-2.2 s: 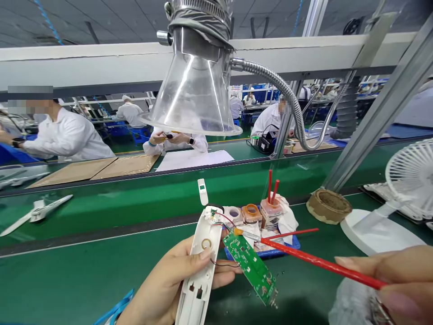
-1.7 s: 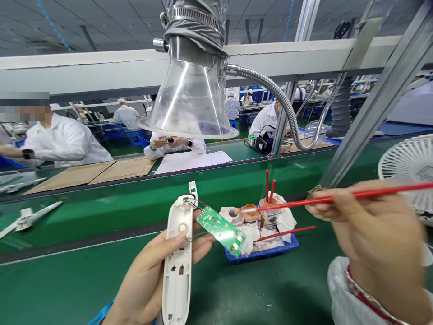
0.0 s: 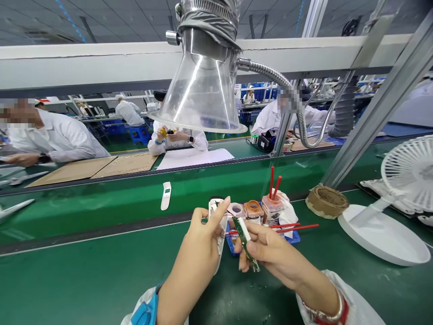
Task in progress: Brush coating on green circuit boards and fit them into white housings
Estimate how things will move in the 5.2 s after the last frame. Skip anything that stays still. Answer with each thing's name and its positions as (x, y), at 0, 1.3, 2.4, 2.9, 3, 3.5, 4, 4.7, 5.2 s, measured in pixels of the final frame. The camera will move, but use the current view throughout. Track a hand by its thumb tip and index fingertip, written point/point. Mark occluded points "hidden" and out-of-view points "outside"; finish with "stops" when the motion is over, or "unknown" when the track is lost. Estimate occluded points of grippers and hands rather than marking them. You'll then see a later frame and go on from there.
white plastic housing: (218, 233) (219, 217) (222, 238) (224, 244) (223, 242) (220, 232) (220, 242) (229, 247) (228, 255)
green circuit board with display: (246, 242) (237, 230) (236, 241) (247, 239) (246, 240) (235, 237) (229, 238) (229, 236) (228, 242)
left hand: (216, 227)/(227, 200) (219, 229)/(233, 207) (222, 230)/(236, 229) (229, 235)/(237, 220) (227, 232)/(235, 219) (224, 229)/(231, 211) (216, 229)/(234, 218) (223, 226)/(210, 198) (227, 227)/(217, 203)
right hand: (245, 242)/(232, 229) (230, 235)/(227, 219) (230, 245)/(232, 232) (245, 227)/(238, 231) (244, 228)/(237, 232) (235, 231)/(229, 225) (225, 241)/(229, 223) (232, 236)/(232, 212) (234, 242)/(232, 221)

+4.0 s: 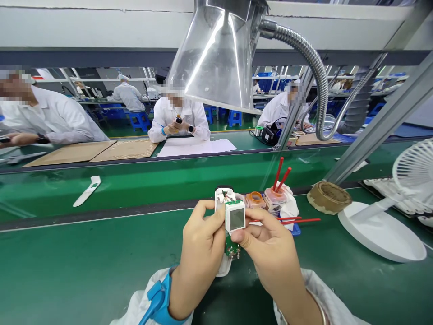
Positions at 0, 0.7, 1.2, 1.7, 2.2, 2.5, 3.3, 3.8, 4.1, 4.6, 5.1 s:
white plastic housing: (224, 231) (235, 237) (234, 245) (226, 249) (226, 254) (230, 255) (226, 261) (221, 267) (226, 263) (231, 264) (231, 266)
green circuit board with display: (235, 227) (235, 226) (234, 231) (230, 234) (232, 238) (234, 234) (236, 248) (242, 263) (253, 280) (256, 277) (254, 272)
left hand: (221, 218)/(239, 208) (229, 216)/(215, 186) (234, 217)/(223, 191) (230, 229)/(236, 205) (228, 230)/(231, 224) (230, 225)/(236, 216) (230, 239)/(231, 210) (223, 245)/(234, 203) (232, 251)/(233, 211) (237, 256)/(245, 238) (235, 254)/(246, 231)
right hand: (231, 230)/(236, 213) (238, 226)/(238, 201) (239, 231)/(239, 211) (240, 243)/(238, 224) (244, 253)/(244, 233) (243, 239)/(241, 220) (241, 251)/(235, 236) (249, 267)/(243, 236) (262, 294)/(244, 234) (259, 293)/(235, 238) (261, 273)/(247, 230)

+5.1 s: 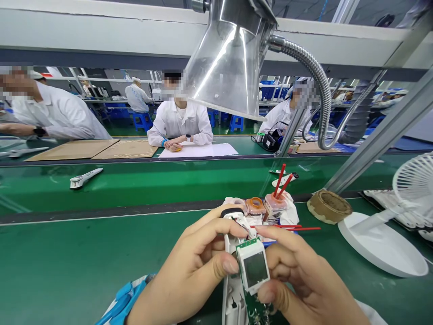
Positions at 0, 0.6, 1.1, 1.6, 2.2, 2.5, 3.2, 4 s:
white plastic housing: (233, 269) (234, 258) (244, 274) (242, 262) (237, 259) (235, 257) (224, 220) (203, 190)
green circuit board with display: (255, 277) (255, 274) (253, 258) (245, 253) (236, 239) (235, 236) (228, 209) (210, 179)
left hand: (238, 257)/(248, 235) (235, 243)/(248, 253) (244, 250)/(243, 206) (242, 241)/(243, 206) (234, 224)/(233, 198) (236, 224)/(238, 208) (228, 199)/(231, 189) (209, 168)/(212, 162)
right hand: (262, 278)/(249, 234) (262, 275)/(249, 234) (257, 253)/(247, 223) (258, 254)/(244, 227) (243, 242)/(238, 209) (242, 240)/(238, 207) (229, 215)/(230, 196) (212, 181)/(222, 164)

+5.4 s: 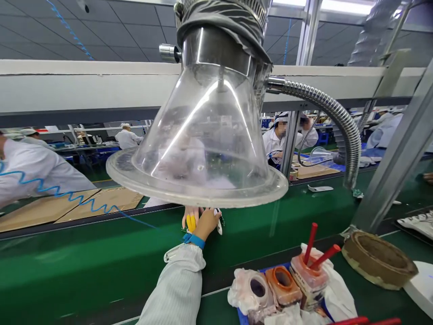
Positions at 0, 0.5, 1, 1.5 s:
white plastic housing: (218, 221) (207, 231) hidden hidden
white plastic housing: hidden (184, 244) (98, 275) outside
green circuit board with display: hidden hidden (130, 238) (189, 315)
left hand: (223, 209)/(220, 204) (190, 257)/(188, 235) (84, 246)/(105, 243) (113, 307)/(149, 302)

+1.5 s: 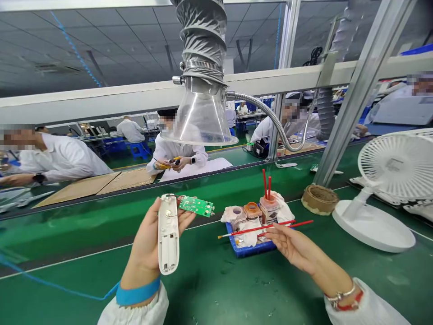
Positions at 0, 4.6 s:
red-handled brush: (257, 229) (310, 229)
white plastic housing: (168, 233) (191, 231)
green circuit board with display: (197, 206) (214, 216)
left hand: (165, 201)/(179, 199) (202, 209)/(204, 207)
right hand: (272, 226)/(270, 228) (327, 225)/(323, 228)

